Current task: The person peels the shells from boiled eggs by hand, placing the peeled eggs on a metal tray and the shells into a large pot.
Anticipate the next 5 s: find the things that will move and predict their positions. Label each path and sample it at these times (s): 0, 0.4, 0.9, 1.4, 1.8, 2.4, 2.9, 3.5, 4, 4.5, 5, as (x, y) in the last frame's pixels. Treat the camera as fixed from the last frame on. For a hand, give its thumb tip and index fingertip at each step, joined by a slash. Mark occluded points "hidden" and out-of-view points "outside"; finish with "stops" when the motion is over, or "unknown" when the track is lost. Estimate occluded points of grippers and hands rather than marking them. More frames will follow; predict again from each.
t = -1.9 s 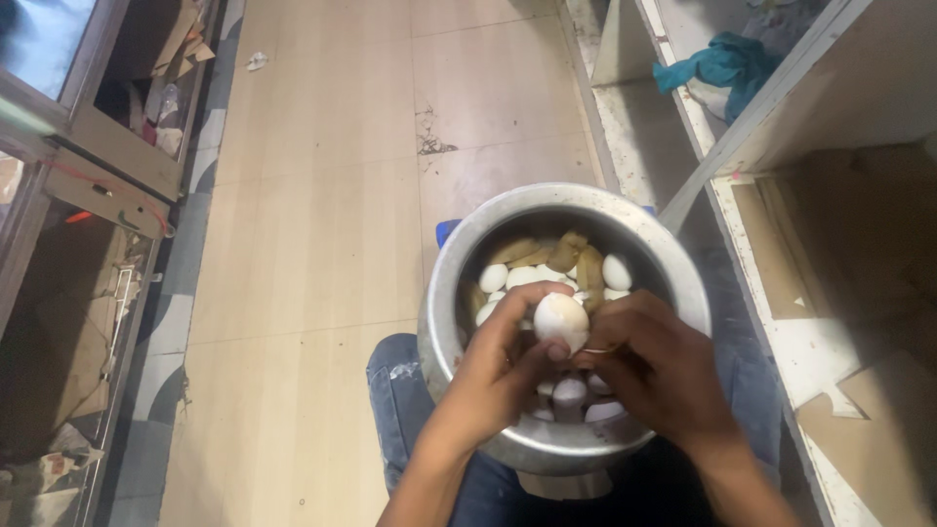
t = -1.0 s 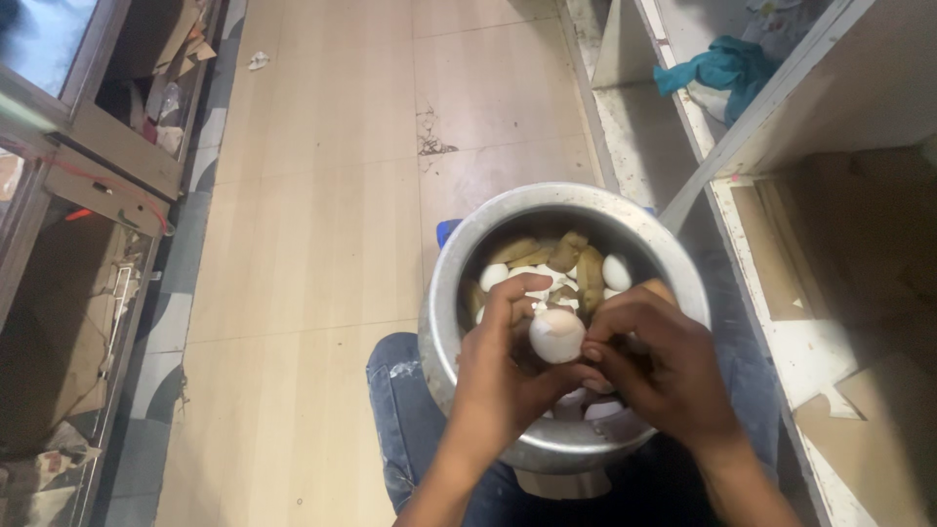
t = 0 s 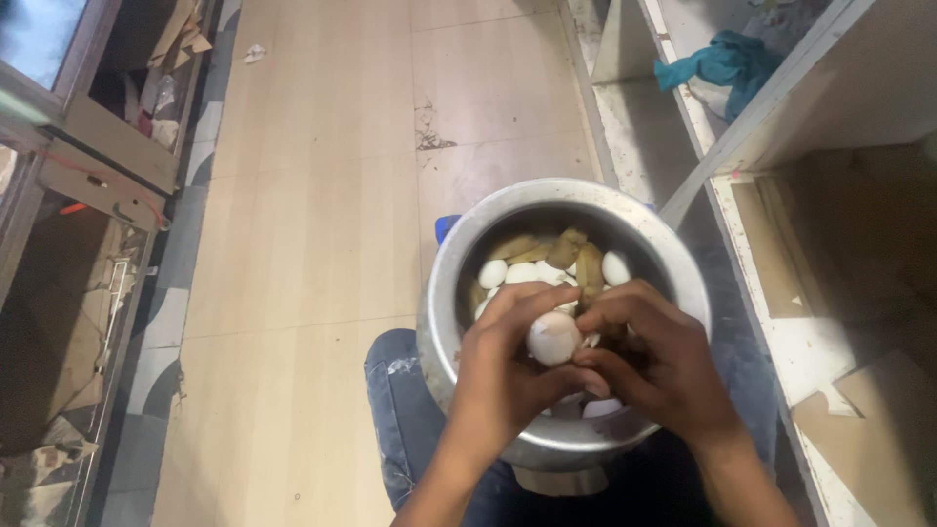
boiled egg with exposed yolk: (553, 338) (550, 331) (554, 326) (556, 329) (549, 321) (552, 324) (530, 307) (568, 324) stops
left hand: (603, 385)/(576, 293) (590, 363)/(572, 303) (565, 330)/(573, 298) (560, 333)/(578, 300) (547, 311)/(561, 295) (568, 330)/(538, 293) (503, 296)/(540, 278) (551, 307)/(587, 305) (537, 295)/(582, 297) (534, 294)/(575, 291) (544, 301)/(581, 294)
right hand: (579, 354)/(588, 331) (580, 354)/(597, 340) (577, 358)/(591, 330) (580, 363)/(593, 343) (596, 348)/(610, 341) (575, 357)/(590, 341) (582, 351)/(594, 338) (587, 360)/(599, 354) (599, 346)/(608, 325) (595, 350)/(612, 346) (586, 356)/(604, 333)

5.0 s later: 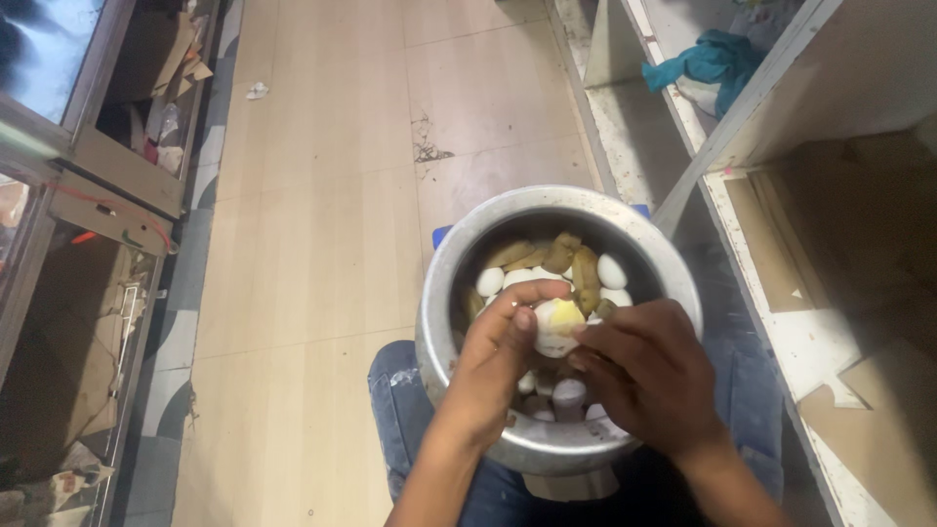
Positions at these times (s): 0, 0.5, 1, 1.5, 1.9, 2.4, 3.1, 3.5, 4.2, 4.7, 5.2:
boiled egg with exposed yolk: (558, 326) (563, 327) (555, 323) (557, 325) (547, 320) (551, 323) (541, 315) (552, 327) (526, 309) (552, 328) (537, 308)
left hand: (526, 307)/(564, 297) (531, 308)/(569, 295) (539, 311)/(566, 292) (525, 309)/(571, 301) (511, 302)/(558, 292) (518, 309)/(570, 289) (534, 318)/(545, 283) (562, 337)/(567, 298) (513, 306)/(534, 274) (582, 360)/(565, 299) (524, 306)/(538, 269)
right hand: (571, 359)/(586, 336) (574, 357)/(591, 342) (581, 358)/(586, 356) (568, 356)/(592, 308) (582, 346)/(594, 338) (568, 351)/(589, 329) (589, 348)/(600, 339) (580, 347)/(593, 332) (581, 359)/(609, 353) (586, 346)/(591, 336) (579, 356)/(592, 343)

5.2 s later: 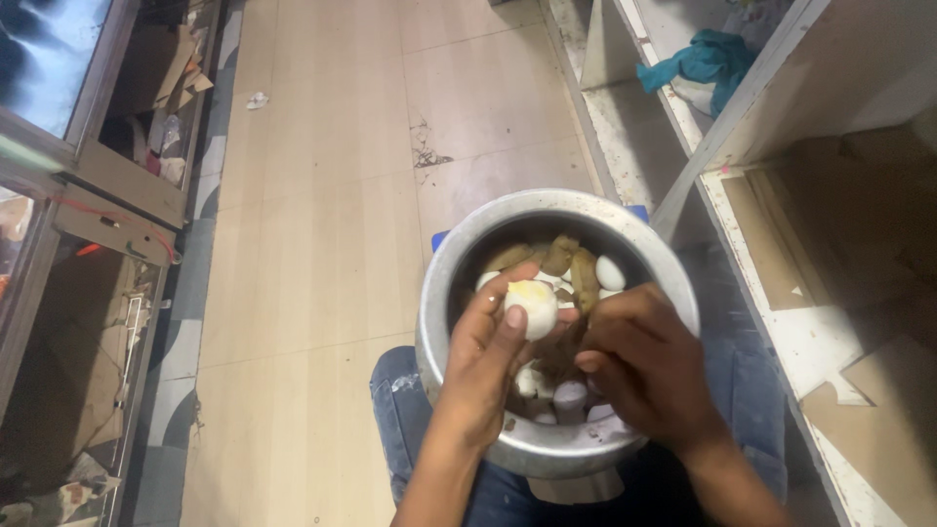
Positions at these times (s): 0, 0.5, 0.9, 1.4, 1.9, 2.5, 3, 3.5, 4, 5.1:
boiled egg with exposed yolk: (530, 309) (544, 318) (528, 313) (548, 322) (544, 322) (527, 315) (543, 320) (526, 314) (510, 308) (541, 319)
left hand: (517, 307)/(532, 270) (548, 324)/(559, 291) (511, 303)/(536, 272) (526, 308)/(551, 282) (514, 303)/(543, 279) (515, 302)/(532, 276) (521, 308)/(547, 272) (504, 301)/(529, 267) (511, 306)/(510, 275) (511, 308)/(534, 269)
right hand: (572, 355)/(584, 342) (560, 356)/(570, 328) (575, 338)/(586, 327) (564, 350)/(572, 331) (572, 351)/(573, 346) (595, 330)/(599, 324) (550, 358)/(570, 333) (556, 354)/(581, 346) (580, 316)/(592, 306) (557, 344)/(581, 308)

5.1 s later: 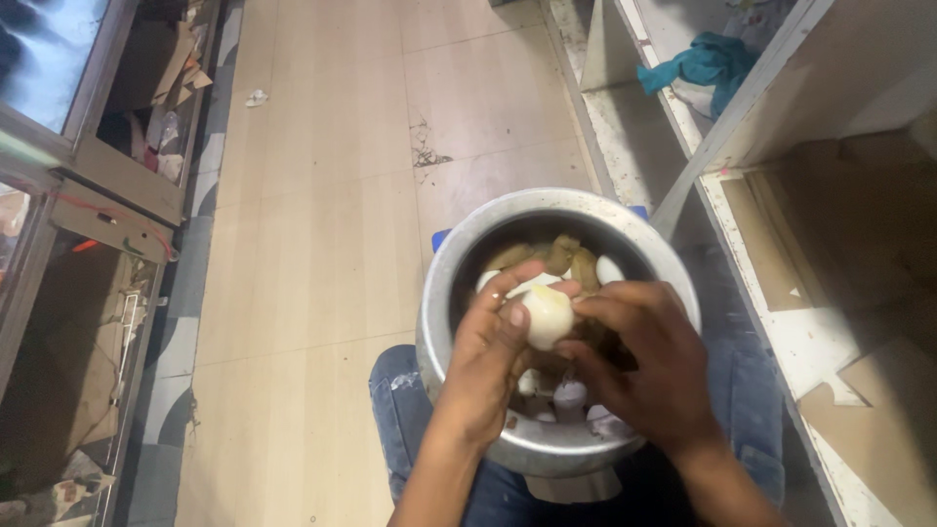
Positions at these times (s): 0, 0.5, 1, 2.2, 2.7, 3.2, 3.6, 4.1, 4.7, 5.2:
boiled egg with exposed yolk: (545, 316) (557, 323) (555, 317) (549, 301) (539, 299) (546, 320) outside outside hidden hidden
left hand: (516, 305)/(537, 267) (559, 338)/(538, 266) (549, 342)/(533, 254) (546, 325)/(540, 273) (543, 322)/(521, 270) (571, 363)/(519, 259) (560, 356)/(510, 260) (536, 330)/(526, 269) (445, 312)/(438, 295) (417, 307)/(413, 293)
right hand: (560, 342)/(586, 305) (596, 318)/(604, 305) (559, 352)/(568, 286) (618, 322)/(631, 321) (564, 328)/(564, 267) (558, 355)/(558, 276) outside outside (641, 206)/(600, 156) (538, 304)/(530, 298)

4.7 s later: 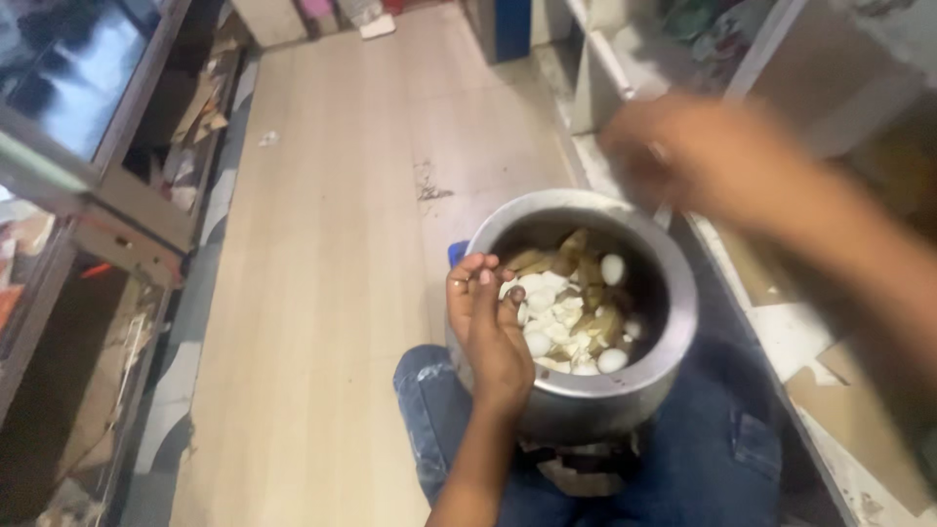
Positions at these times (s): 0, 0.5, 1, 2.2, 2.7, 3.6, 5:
white boiled egg: (536, 343) (536, 343) (526, 330) (576, 273) (564, 263) (558, 270) (559, 274)
left hand: (489, 274)/(481, 261) (463, 271)/(459, 261) (459, 273)/(454, 261) (583, 289)/(565, 255) (575, 283)/(553, 245) (569, 286)/(554, 244) (556, 266)/(564, 250)
right hand: (650, 183)/(618, 144) (548, 294)/(540, 289) (531, 324)/(528, 308) (598, 253)/(575, 258) (592, 263)/(594, 249) (597, 278)/(618, 268) (593, 280)/(595, 275)

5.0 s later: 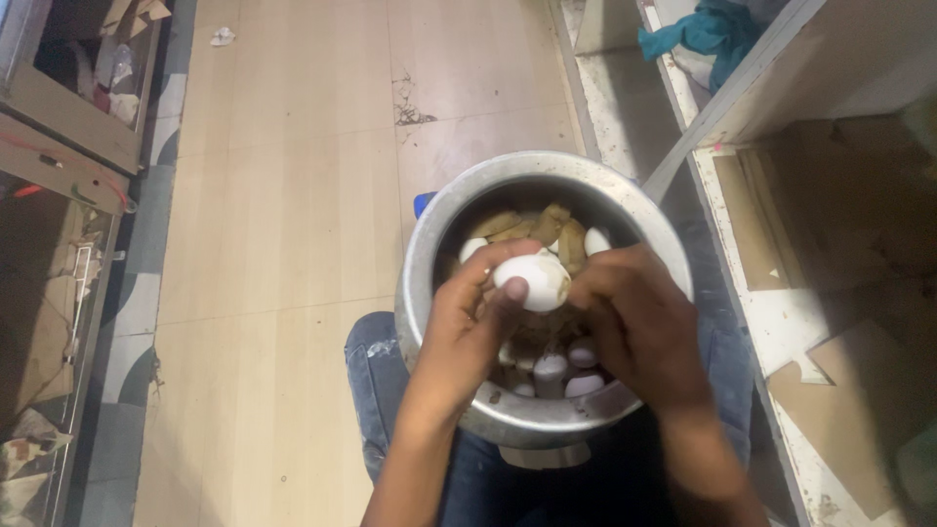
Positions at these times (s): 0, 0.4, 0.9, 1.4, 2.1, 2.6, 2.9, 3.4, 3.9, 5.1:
white boiled egg: (531, 283) (533, 286) (532, 285) (541, 287) (546, 285) (534, 282) (546, 298) (548, 295) (551, 289) (547, 303)
left hand: (524, 280)/(541, 251) (510, 270)/(543, 252) (514, 270)/(541, 252) (534, 287)/(528, 263) (525, 273)/(557, 253) (491, 257)/(550, 254) (549, 301)/(570, 267) (558, 333)/(554, 265) (552, 332)/(559, 237) (544, 299)/(541, 226)
right hand: (573, 296)/(576, 293) (556, 312)/(559, 284) (563, 311)/(571, 304) (561, 308)/(578, 278) (562, 308)/(584, 288) (603, 269)/(608, 269) (571, 294)/(580, 277) (589, 281)/(597, 282) (581, 297)/(590, 274) (574, 297)/(579, 286)

